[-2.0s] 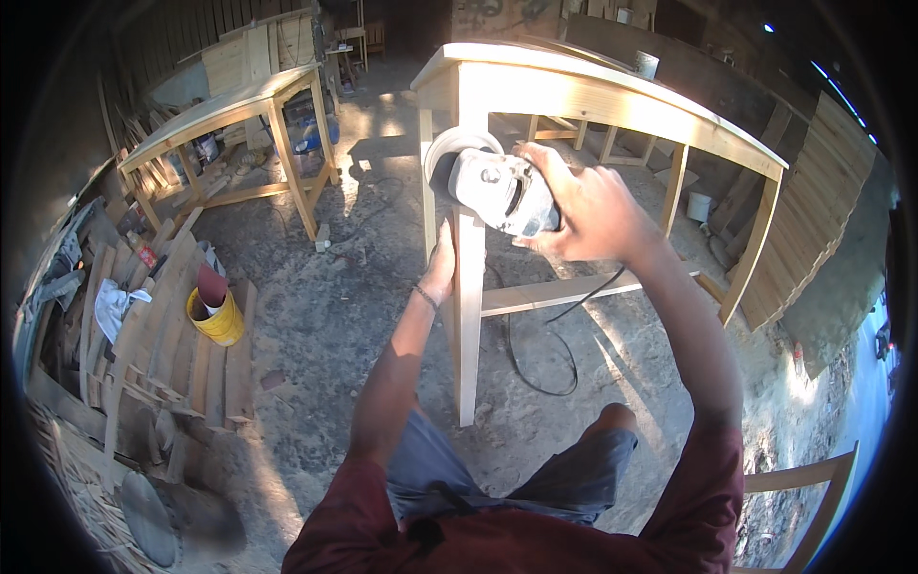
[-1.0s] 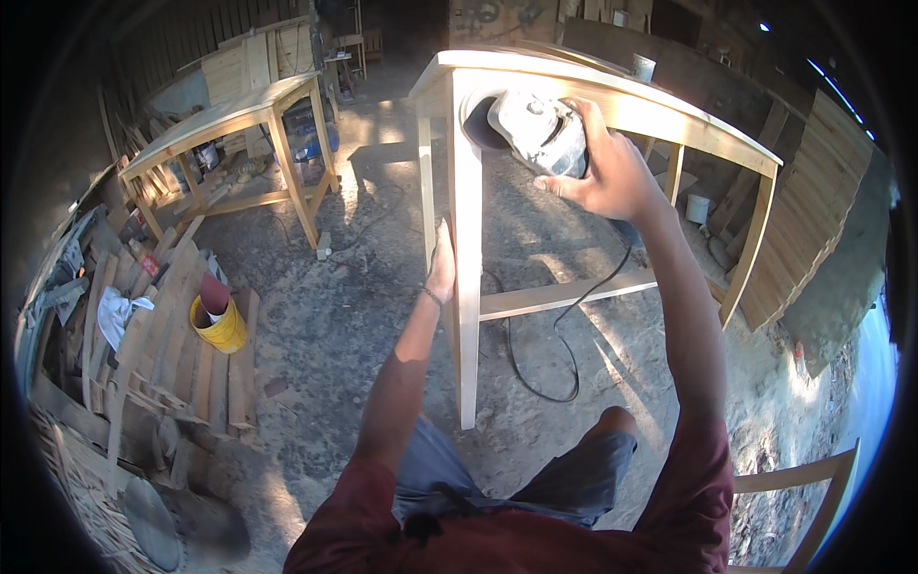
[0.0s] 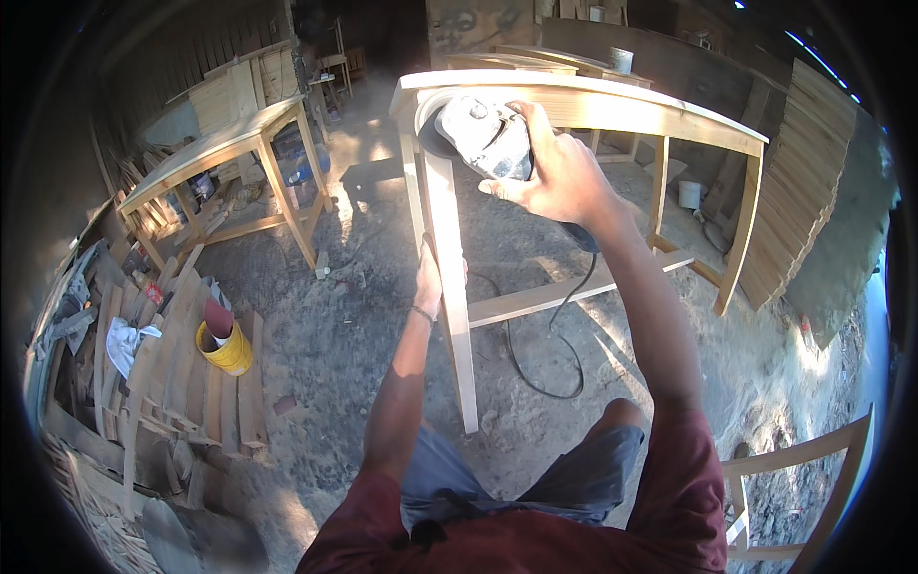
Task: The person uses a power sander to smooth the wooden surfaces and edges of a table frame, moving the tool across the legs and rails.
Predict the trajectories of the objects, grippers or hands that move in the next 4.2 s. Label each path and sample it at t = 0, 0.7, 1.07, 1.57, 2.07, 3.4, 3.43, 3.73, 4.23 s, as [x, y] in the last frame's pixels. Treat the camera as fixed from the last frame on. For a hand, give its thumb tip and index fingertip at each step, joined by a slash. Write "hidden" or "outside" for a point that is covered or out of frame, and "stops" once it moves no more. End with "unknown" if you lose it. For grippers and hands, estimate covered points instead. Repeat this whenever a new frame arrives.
grey and blue corded power sander: [498, 146] [625, 170] [528, 181] [600, 181] [484, 148] [701, 157] [705, 156] [717, 155] [666, 149]
left hand: [418, 240]/[458, 251] [417, 248]/[449, 246] [429, 252]/[448, 253] [429, 245]/[441, 247] [458, 238]/[432, 227] [406, 245]/[402, 243] [403, 244]/[399, 242] [407, 238]/[407, 238] [423, 239]/[420, 241]
right hand: [492, 187]/[518, 108] [602, 173]/[643, 141] [505, 205]/[559, 144] [572, 186]/[622, 158] [459, 168]/[510, 106] [692, 153]/[709, 135] [695, 152]/[711, 135] [712, 146]/[726, 143] [652, 147]/[678, 121]

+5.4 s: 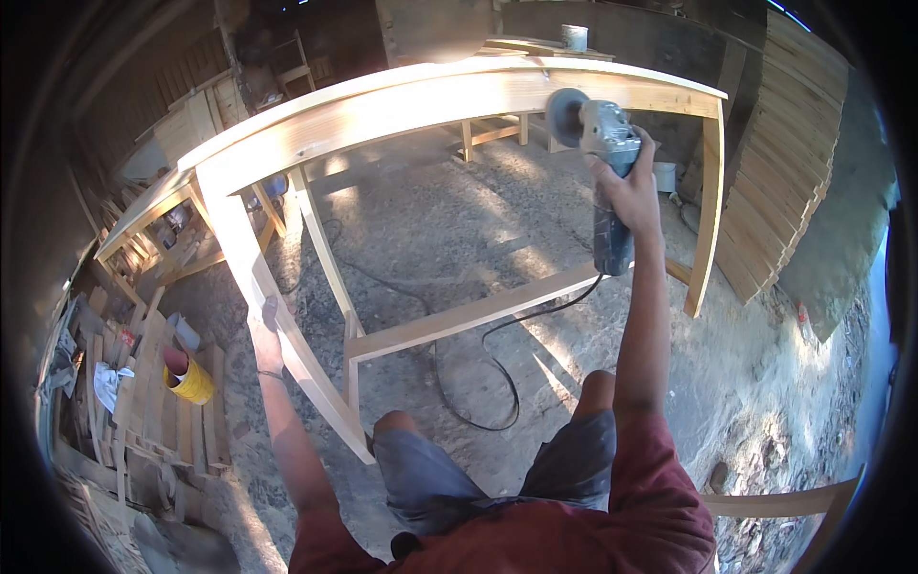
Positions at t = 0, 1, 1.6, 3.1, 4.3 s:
grey and blue corded power sander: [612, 161] [275, 209] [457, 173] [665, 160] [704, 155]
left hand: [270, 297]/[276, 294] [278, 305]/[281, 300] [276, 310]/[276, 303] [374, 147]/[357, 76] [351, 159]/[329, 89]
right hand: [593, 159]/[633, 133] [280, 254]/[304, 161] [433, 200]/[493, 124] [652, 156]/[677, 137] [695, 153]/[711, 135]

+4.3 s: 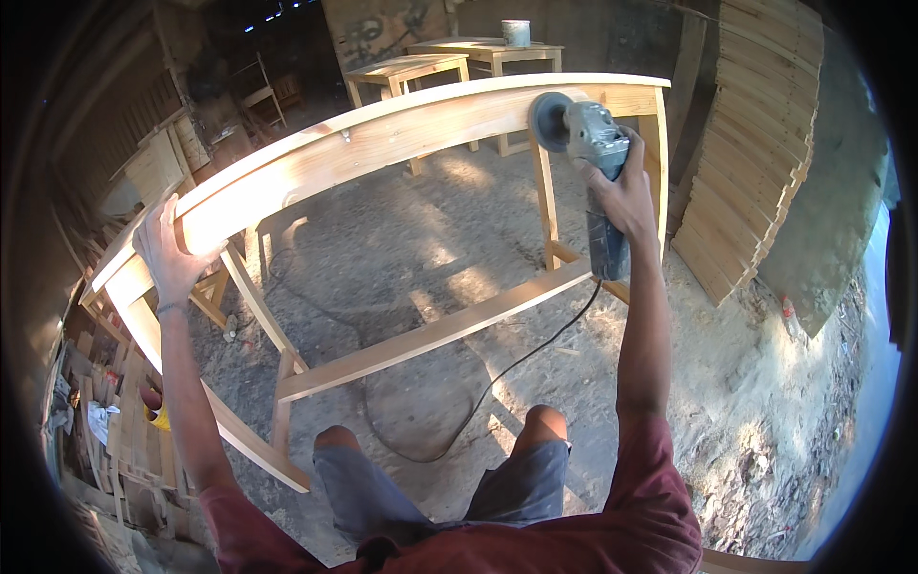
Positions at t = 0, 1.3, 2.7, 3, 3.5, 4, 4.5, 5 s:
grey and blue corded power sander: [602, 162] [639, 157] [665, 148] [681, 149] [689, 148] [684, 149] [647, 157] [681, 161]
left hand: [210, 243]/[171, 196] [200, 224]/[176, 196] [171, 215]/[158, 212] [170, 215]/[158, 215] [169, 218]/[158, 217] [168, 214]/[158, 214] [164, 216]/[154, 215] [160, 218]/[151, 214]
right hand: [582, 163]/[618, 132] [620, 162]/[649, 129] [649, 149]/[676, 126] [667, 145]/[687, 129] [680, 141]/[698, 127] [677, 139]/[694, 132] [635, 165]/[660, 135] [674, 150]/[691, 154]

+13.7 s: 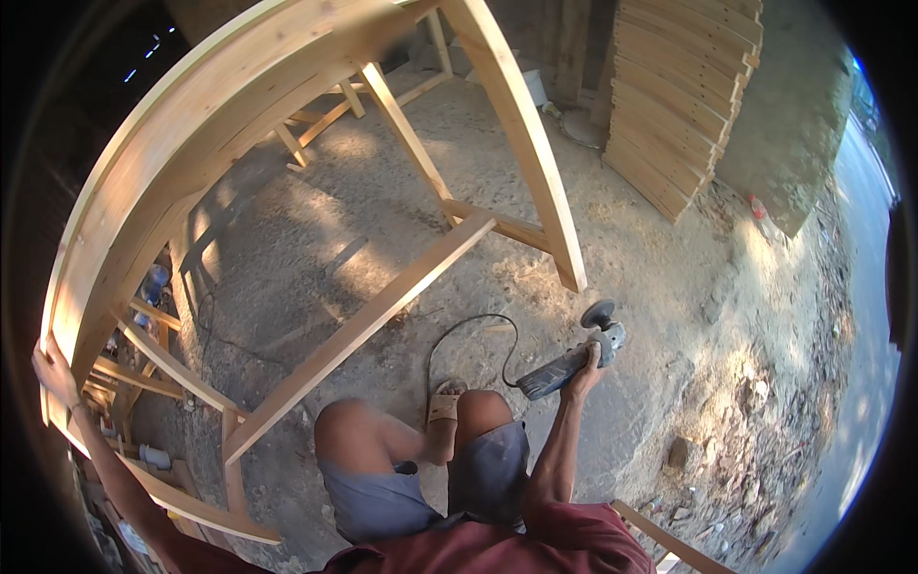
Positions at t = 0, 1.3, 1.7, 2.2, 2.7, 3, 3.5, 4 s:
grey and blue corded power sander: [579, 359] [457, 85] [499, 60] [432, 76] [162, 286] [121, 389] [99, 443] [95, 459]
left hand: [47, 335]/[40, 336] [52, 354]/[46, 361] [51, 347]/[46, 354] [54, 335]/[43, 345] [56, 329]/[47, 334] [43, 363]/[46, 348] unknown
right hand: [595, 345]/[598, 340] [422, 92]/[490, 53] [478, 51]/[526, 32] [392, 85]/[455, 44] [161, 323]/[167, 243] [129, 414]/[112, 359] [111, 460]/[89, 425] [106, 472]/[83, 444]

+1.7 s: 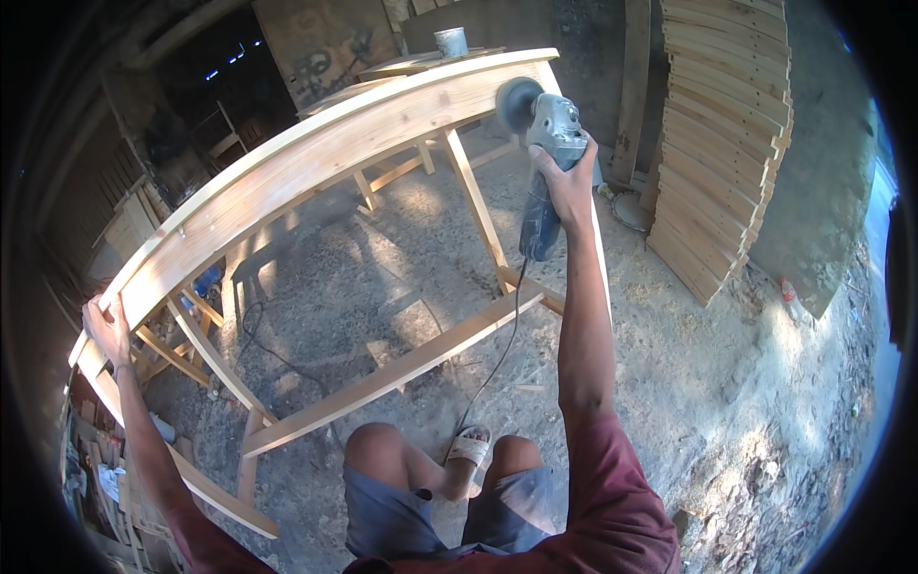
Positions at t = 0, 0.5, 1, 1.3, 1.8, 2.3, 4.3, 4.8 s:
grey and blue corded power sander: [552, 155] [501, 166] [260, 280] [185, 351] [135, 388] [121, 401] [273, 517] [160, 435]
left hand: [112, 293]/[103, 297] [119, 285]/[104, 288] [124, 281]/[112, 281] [101, 301]/[106, 292] [71, 323]/[93, 315] [75, 300]/[98, 287] unknown
right hand: [536, 148]/[576, 131] [470, 170]/[520, 140] [248, 309]/[276, 249] [183, 373]/[189, 323] [140, 408]/[134, 370] [126, 416]/[116, 383] [289, 522]/[259, 514] [175, 454]/[144, 411]

